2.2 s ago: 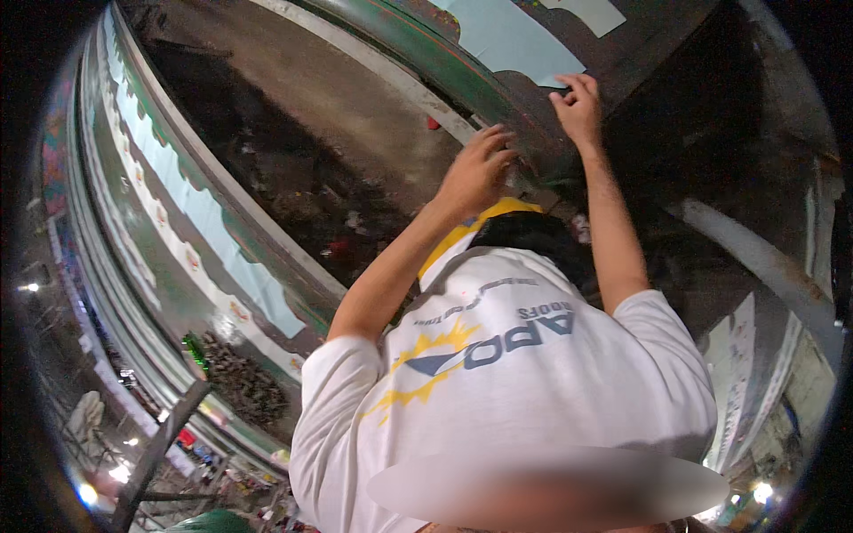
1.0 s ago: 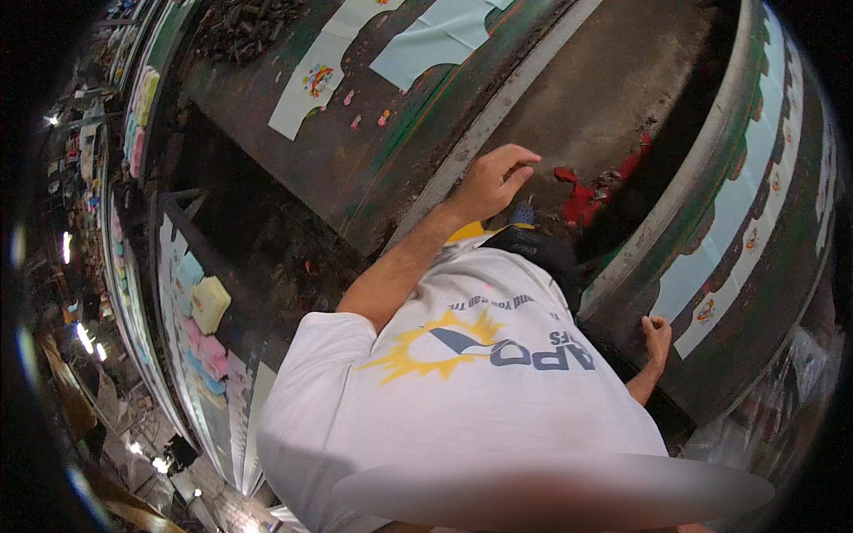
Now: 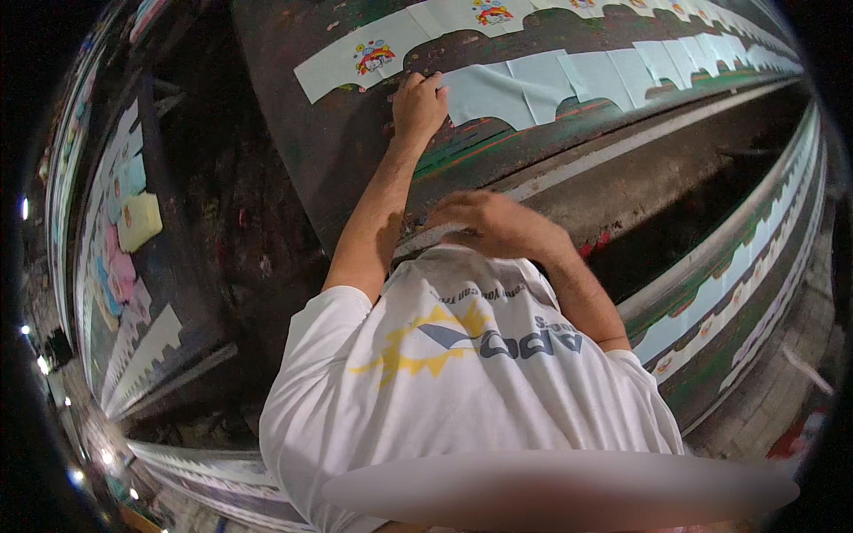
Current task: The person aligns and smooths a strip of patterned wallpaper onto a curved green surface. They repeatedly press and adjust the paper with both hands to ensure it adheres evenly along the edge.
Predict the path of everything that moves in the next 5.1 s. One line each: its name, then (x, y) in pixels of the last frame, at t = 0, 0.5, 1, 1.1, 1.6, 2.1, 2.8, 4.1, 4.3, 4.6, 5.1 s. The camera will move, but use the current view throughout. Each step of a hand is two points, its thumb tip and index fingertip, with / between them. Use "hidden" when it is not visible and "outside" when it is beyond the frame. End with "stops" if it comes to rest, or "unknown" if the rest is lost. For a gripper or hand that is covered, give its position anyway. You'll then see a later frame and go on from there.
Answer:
light blue fabric cutout: (490, 93) (509, 90) (421, 93) (407, 129) (392, 135) (391, 133) (394, 128) (336, 158) stops
light blue fabric cutout: (542, 84) (542, 84) (542, 84) (542, 84) (542, 84) (542, 84) (542, 84) (597, 82) (564, 84) (525, 77) (516, 79)
left hand: (444, 90)/(437, 82) (466, 83)/(466, 70) (333, 122)/(329, 114) (323, 144)/(316, 137) (331, 152)/(328, 146) (333, 152)/(330, 145) (388, 147)/(354, 113) (545, 63)/(534, 48) (473, 68)/(462, 62) (417, 86)/(409, 86) (420, 84)/(406, 83)
right hand: (450, 243)/(434, 225) (522, 81)/(509, 90) (501, 73)/(492, 68) (487, 91)/(479, 82) (470, 100)/(458, 79) (467, 98)/(457, 79) (457, 99)/(448, 80) (596, 63)/(588, 67) (580, 66)/(569, 64) (557, 60)/(544, 45) (558, 65)/(544, 46)

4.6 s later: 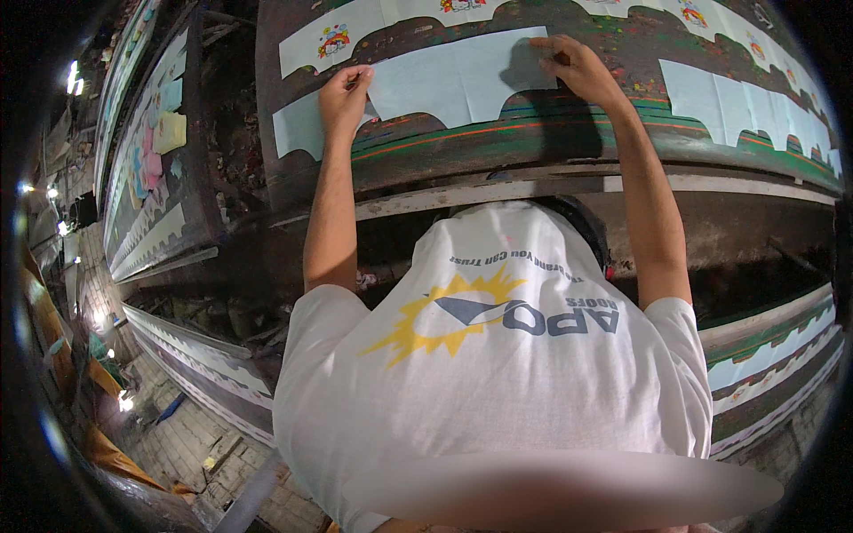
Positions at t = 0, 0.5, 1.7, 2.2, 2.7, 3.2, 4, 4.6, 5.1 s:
light blue fabric cutout: (460, 77) (458, 79) (423, 85) stops
light blue fabric cutout: (690, 96) (690, 96) (690, 96) (685, 98) (614, 82) (584, 70) (598, 68) (576, 65) (576, 65)
left hand: (370, 72)/(368, 70) (383, 68)/(375, 64) (657, 108)/(634, 57) (670, 87)/(659, 71) (545, 38)/(536, 32) (498, 36)/(489, 37) (553, 58)/(531, 25) (698, 105)/(681, 59) (754, 138)/(741, 118)
right hand: (542, 60)/(531, 40) (547, 67)/(538, 42) (697, 97)/(692, 84) (709, 94)/(703, 83) (685, 88)/(675, 77) (658, 72)/(656, 58) (655, 65)/(652, 53) (738, 85)/(732, 69) (736, 84)/(733, 71)

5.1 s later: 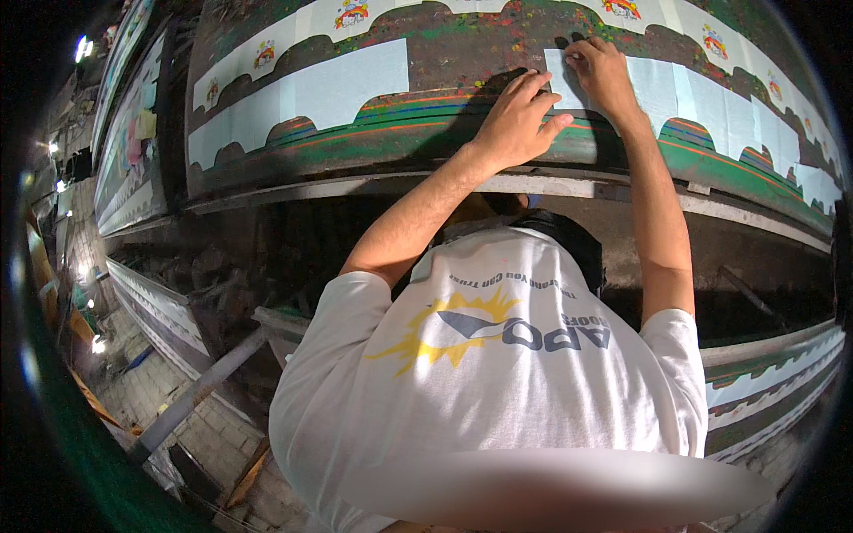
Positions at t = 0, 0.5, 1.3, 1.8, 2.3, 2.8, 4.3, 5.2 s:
light blue fabric cutout: (640, 91) (618, 88) (475, 80) (463, 71) (457, 72) (469, 70) (448, 68) (448, 68)
left hand: (568, 121)/(557, 98) (553, 101)/(549, 90) (403, 75)/(400, 66) (394, 71)/(389, 56) (391, 65)/(387, 54) (441, 91)/(415, 54) (658, 105)/(654, 99) (633, 86)/(625, 68)
right hand: (577, 59)/(569, 43) (569, 51)/(567, 43) (548, 62)/(535, 54) (537, 62)/(534, 34) (542, 64)/(538, 36) (541, 64)/(536, 39) (688, 149)/(680, 134) (656, 92)/(655, 82)

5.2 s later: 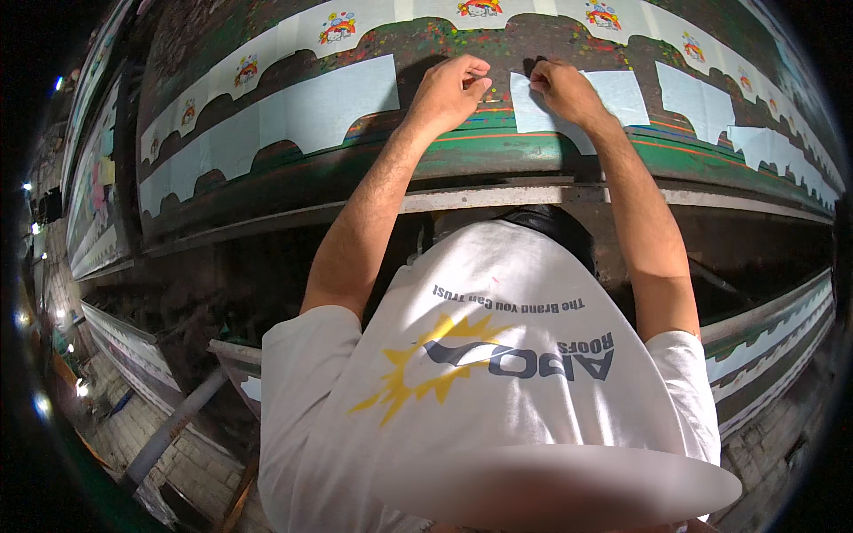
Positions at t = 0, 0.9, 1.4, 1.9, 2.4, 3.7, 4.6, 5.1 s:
light blue fabric cutout: (584, 101) (451, 91) (445, 85) (462, 81) (429, 85) stops
light blue fabric cutout: (698, 103) (698, 103) (698, 103) (698, 103) (698, 103) (692, 109) (602, 108) (582, 88)
left hand: (491, 85)/(485, 69) (380, 81)/(370, 66) (380, 78)/(362, 54) (474, 107)/(442, 59) (552, 98)/(524, 49) (629, 121)/(608, 87) (553, 83)/(541, 40) (514, 73)/(500, 52)
right hand: (534, 85)/(532, 75) (540, 79)/(534, 63) (539, 83)/(535, 59) (539, 76)/(536, 58) (625, 89)/(624, 75) (641, 80)/(639, 73) (639, 97)/(627, 97) (648, 86)/(639, 78)

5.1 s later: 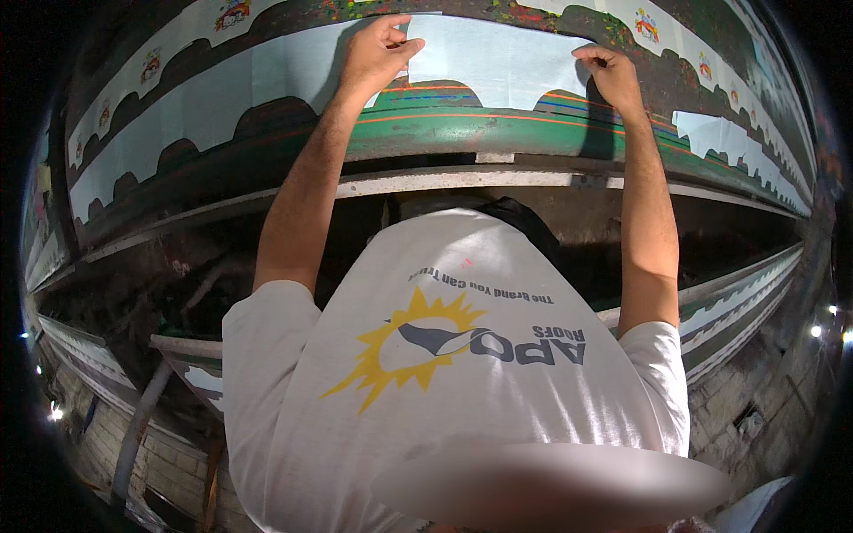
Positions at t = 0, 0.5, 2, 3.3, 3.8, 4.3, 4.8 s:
light blue fabric cutout: (496, 61) (494, 56) (534, 61) stops
light blue fabric cutout: (697, 132) (697, 132) (703, 132) (719, 168) (667, 119) (658, 97) (671, 96)
left hand: (421, 44)/(409, 21) (424, 42)/(410, 24) (620, 128)/(624, 90) (637, 110)/(630, 102) (543, 48)/(528, 44) (536, 33)/(521, 30) (543, 34)/(530, 27)
right hand: (583, 59)/(574, 51) (576, 65)/(578, 46) (681, 129)/(683, 114) (666, 129)/(660, 106) (649, 92)/(645, 78) (644, 77)/(644, 87) (651, 72)/(646, 77)

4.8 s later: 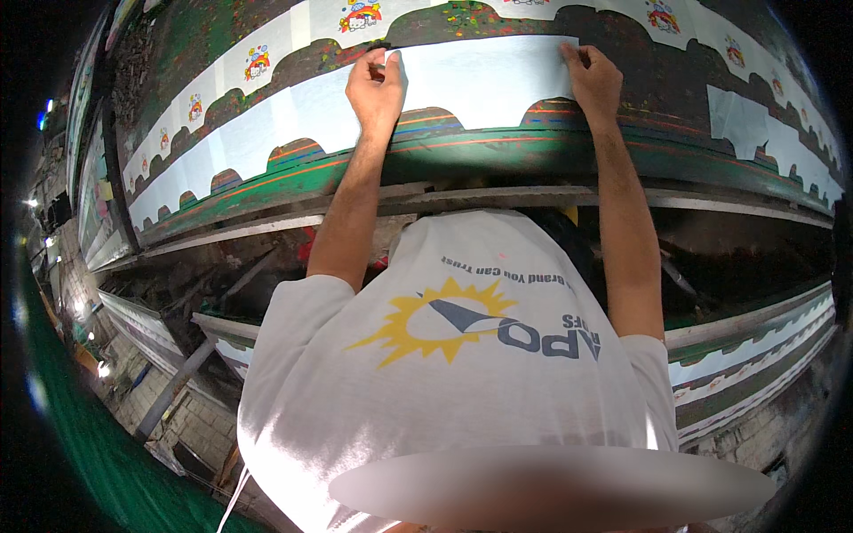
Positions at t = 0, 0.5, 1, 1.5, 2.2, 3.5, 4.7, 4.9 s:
light blue fabric cutout: (482, 79) (519, 83) (562, 107) stops
light blue fabric cutout: (736, 123) (736, 123) (736, 123) (736, 116) (766, 185) (765, 164) (639, 88) (631, 83)
left hand: (395, 58)/(385, 55) (467, 60)/(419, 38) (650, 116)/(624, 72) (673, 151)/(664, 125) (725, 170)/(721, 135) (737, 107)/(753, 86) (536, 68)/(537, 35) (534, 68)/(536, 35)
right hand: (562, 45)/(573, 53) (581, 38)/(570, 49) (701, 90)/(694, 74) (689, 88)/(689, 78) (714, 153)/(718, 149) (753, 134)/(751, 123) (687, 96)/(680, 69) (682, 92)/(676, 65)

